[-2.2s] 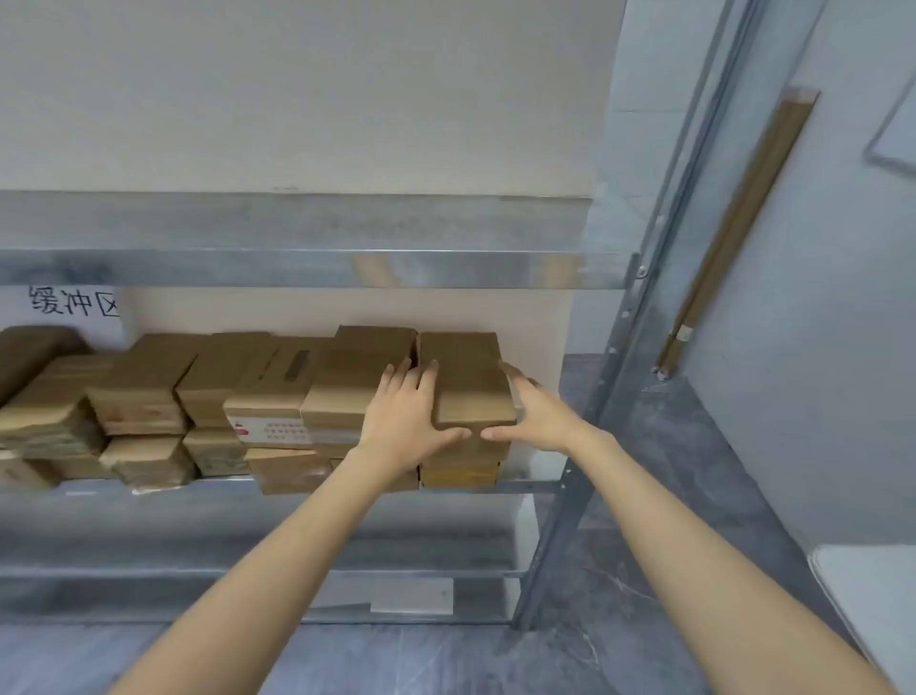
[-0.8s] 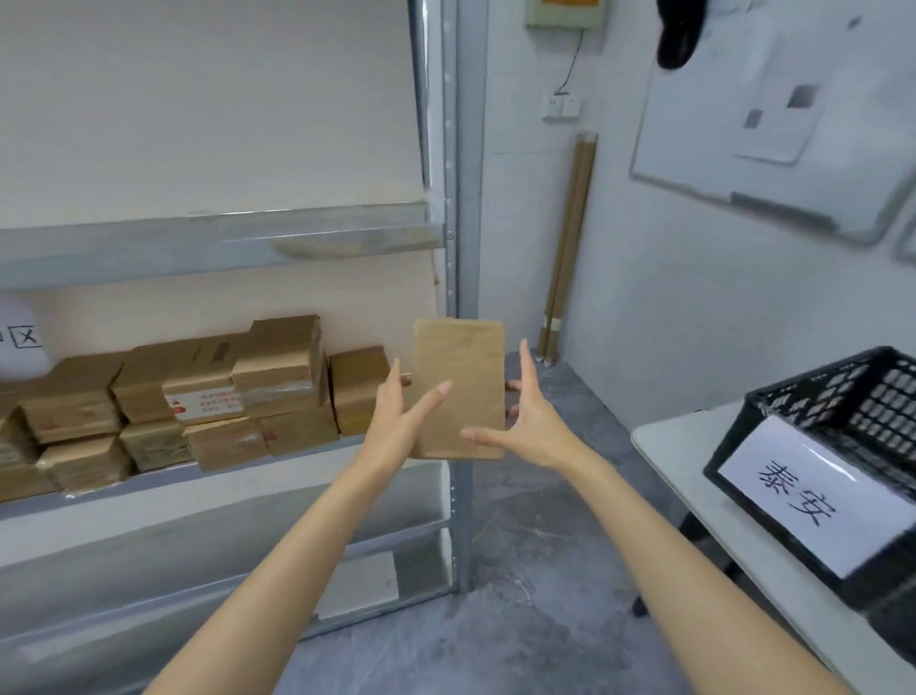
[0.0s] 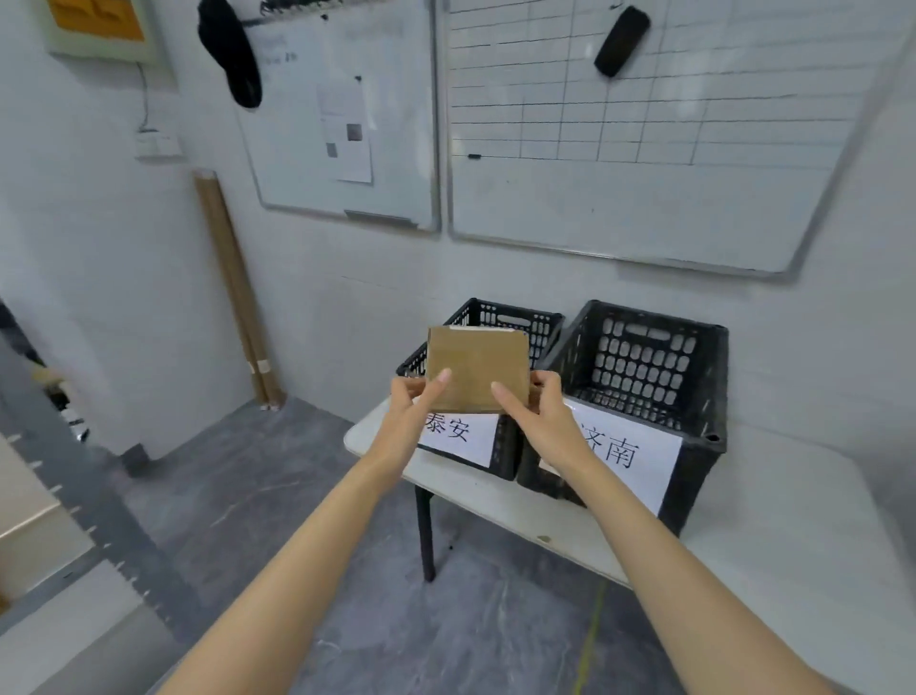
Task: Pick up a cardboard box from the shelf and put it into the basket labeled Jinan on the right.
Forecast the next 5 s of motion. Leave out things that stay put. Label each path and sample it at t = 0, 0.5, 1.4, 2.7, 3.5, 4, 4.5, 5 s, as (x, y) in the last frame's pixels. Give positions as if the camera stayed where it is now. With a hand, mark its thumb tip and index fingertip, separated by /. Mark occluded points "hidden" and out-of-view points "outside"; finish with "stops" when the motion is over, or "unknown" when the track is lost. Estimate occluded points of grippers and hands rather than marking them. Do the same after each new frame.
small brown cardboard box: (478, 370) (550, 330) (591, 319) (595, 388) (595, 375) (575, 374) stops
left hand: (448, 370)/(434, 382) (540, 385)/(505, 315) (584, 353)/(566, 304) (586, 341)/(578, 316) (579, 338)/(567, 307) (506, 349)/(493, 307) (358, 373)/(325, 331) (36, 517)/outside
right hand: (492, 388)/(519, 376) (549, 393)/(604, 316) (570, 351)/(618, 304) (591, 400)/(607, 372) (602, 371)/(618, 343) (543, 337)/(566, 293) (392, 351)/(406, 290) (90, 466)/(93, 382)

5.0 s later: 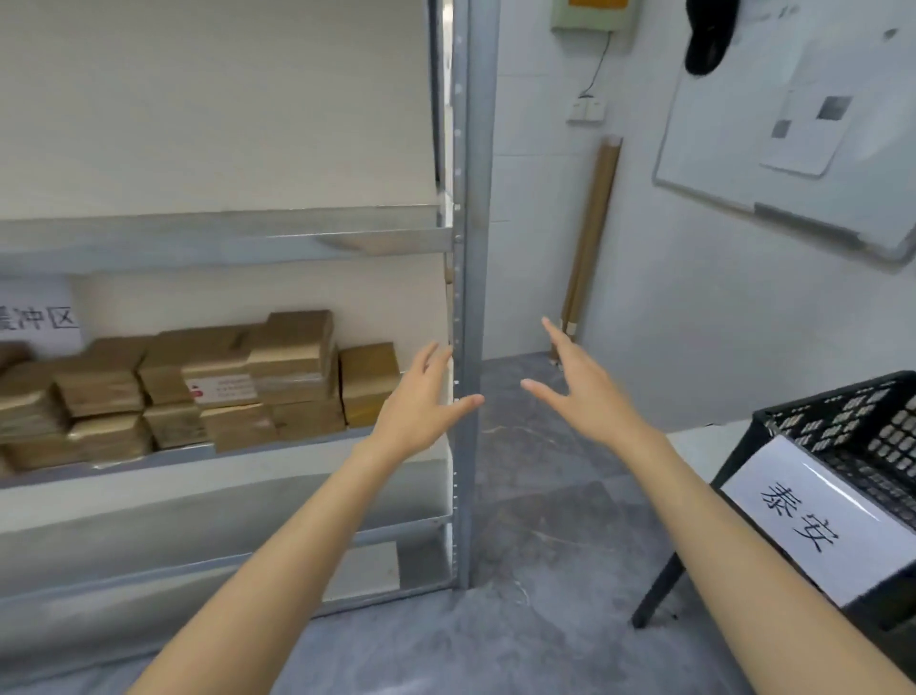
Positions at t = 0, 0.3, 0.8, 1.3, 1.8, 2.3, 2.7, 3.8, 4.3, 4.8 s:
cardboard box with yellow tape: (369, 381) (369, 381) (369, 381) (370, 369) (388, 376) (389, 373) (450, 395) outside outside outside
left hand: (482, 392)/(450, 341) (402, 377)/(367, 336) (381, 384)/(350, 347) (379, 392)/(352, 354) (388, 399)/(359, 366) (389, 406)/(358, 362) (449, 427)/(434, 389) outside outside outside
right hand: (522, 376)/(546, 312) (423, 357)/(439, 302) (376, 386)/(389, 338) (372, 403)/(385, 359) (389, 406)/(401, 360) (390, 407)/(404, 355) (456, 446)/(481, 363) outside outside outside

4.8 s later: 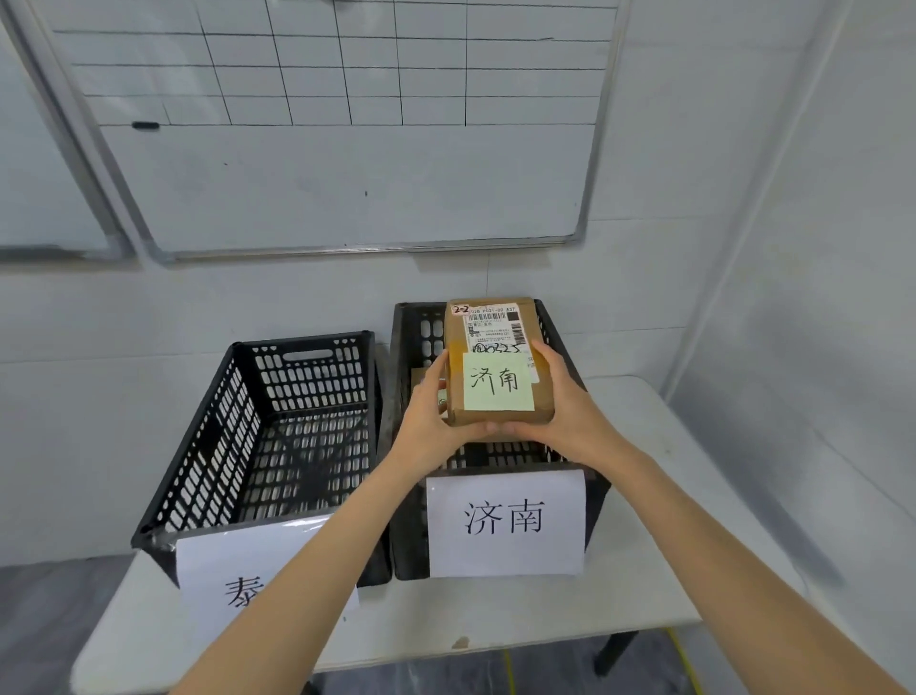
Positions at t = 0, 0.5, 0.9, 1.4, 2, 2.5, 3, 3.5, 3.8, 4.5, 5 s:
cardboard box with yellow tape: (498, 363) (497, 333) (487, 350) (486, 389) (488, 394) (492, 407) stops
left hand: (504, 423)/(454, 348) (495, 380)/(456, 327) (459, 360)/(435, 326) (460, 363)/(439, 333) (463, 370)/(445, 335) (452, 373)/(428, 334) (406, 401)/(367, 353) outside unknown
right hand: (499, 431)/(523, 342) (499, 382)/(513, 313) (491, 387)/(501, 330) (494, 419)/(497, 374) (501, 424)/(503, 380) (476, 372)/(480, 340) (427, 384)/(437, 336) (200, 619)/(219, 458) unknown

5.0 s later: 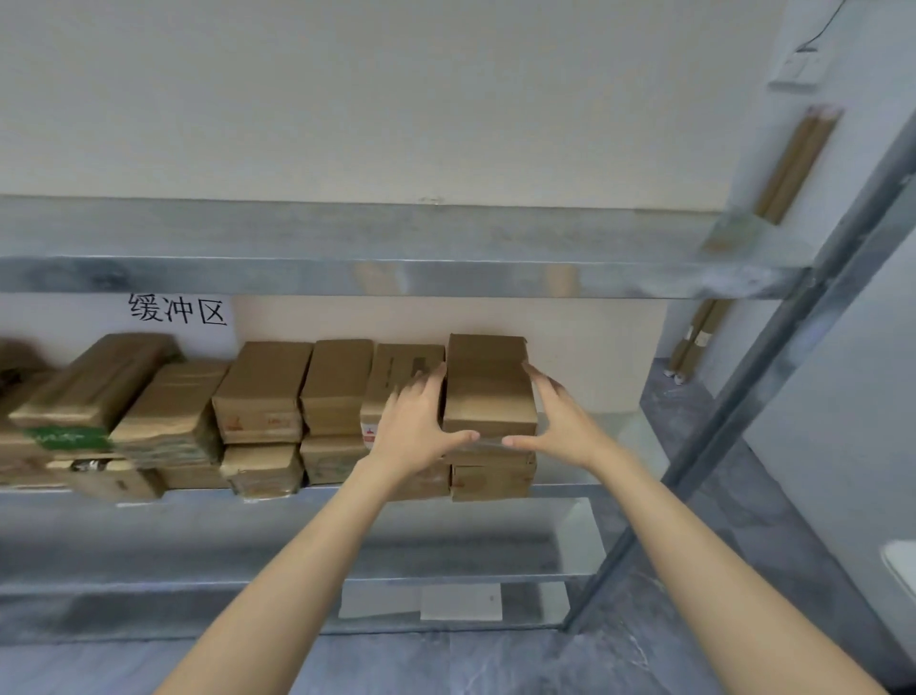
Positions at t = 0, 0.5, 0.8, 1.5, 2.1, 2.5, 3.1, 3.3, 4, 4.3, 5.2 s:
cardboard box with clear tape: (490, 387) (490, 386) (501, 397) outside hidden hidden hidden hidden hidden outside outside
left hand: (480, 428)/(442, 358) (490, 428)/(450, 361) (502, 445)/(461, 371) outside/(853, 487) unknown
right hand: (497, 441)/(525, 359) (495, 446)/(517, 367) (505, 460)/(527, 374) outside unknown

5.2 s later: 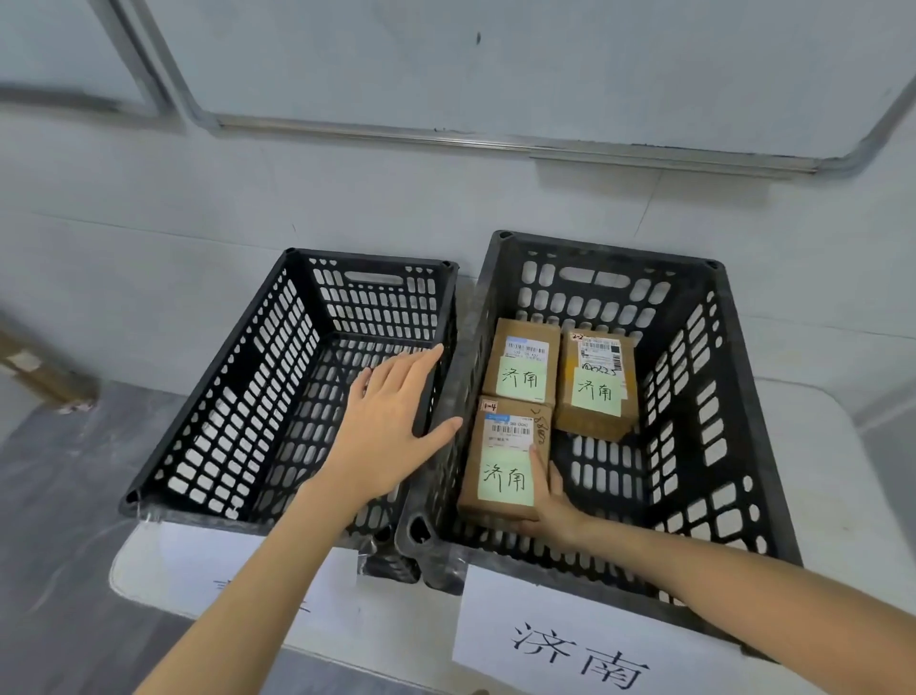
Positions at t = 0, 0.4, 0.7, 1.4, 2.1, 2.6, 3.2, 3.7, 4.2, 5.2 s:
left hand: (457, 413)/(437, 345) (462, 415)/(446, 350) (444, 419)/(436, 353) outside unknown
right hand: (528, 455)/(545, 459) (516, 513)/(535, 439) (537, 438)/(557, 388) (37, 665)/(135, 413) unknown

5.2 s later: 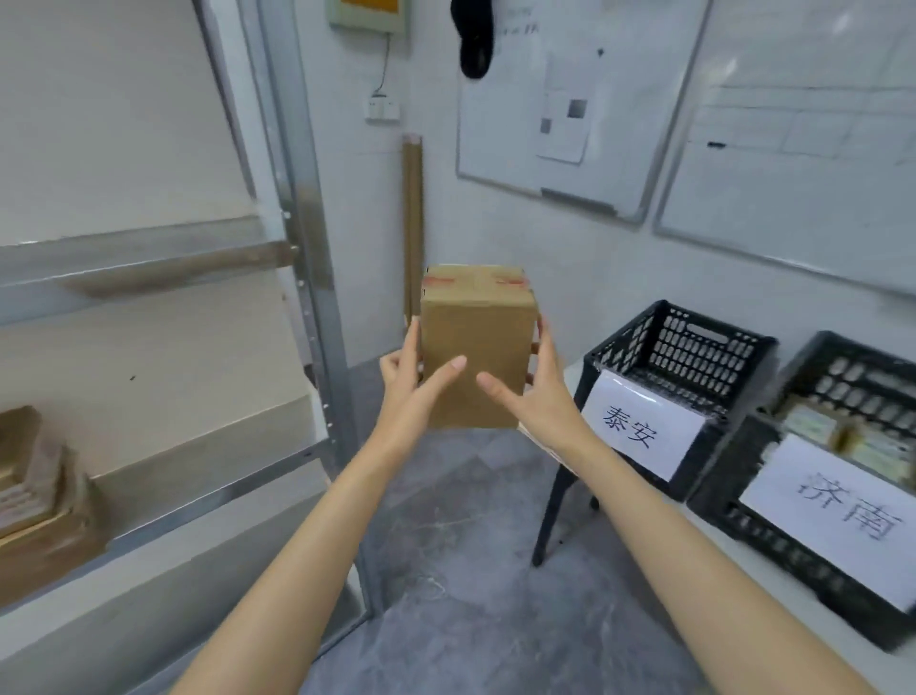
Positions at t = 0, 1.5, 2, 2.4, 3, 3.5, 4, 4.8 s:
plain brown cardboard box: (478, 344) outside outside outside (894, 469) (865, 495) (859, 500) (895, 442)
left hand: (467, 355)/(417, 313) (891, 372)/(873, 312) (899, 403)/(884, 344) (880, 417)/(876, 366) (863, 394)/(858, 364) (861, 402)/(854, 376) (847, 407)/(844, 384) (821, 329)/(800, 302)
right hand: (473, 371)/(537, 310) (895, 380)/outside (888, 405)/outside (890, 433)/outside (881, 498)/outside (867, 527)/(902, 486) (871, 537)/(892, 494) (861, 355)/(900, 321)

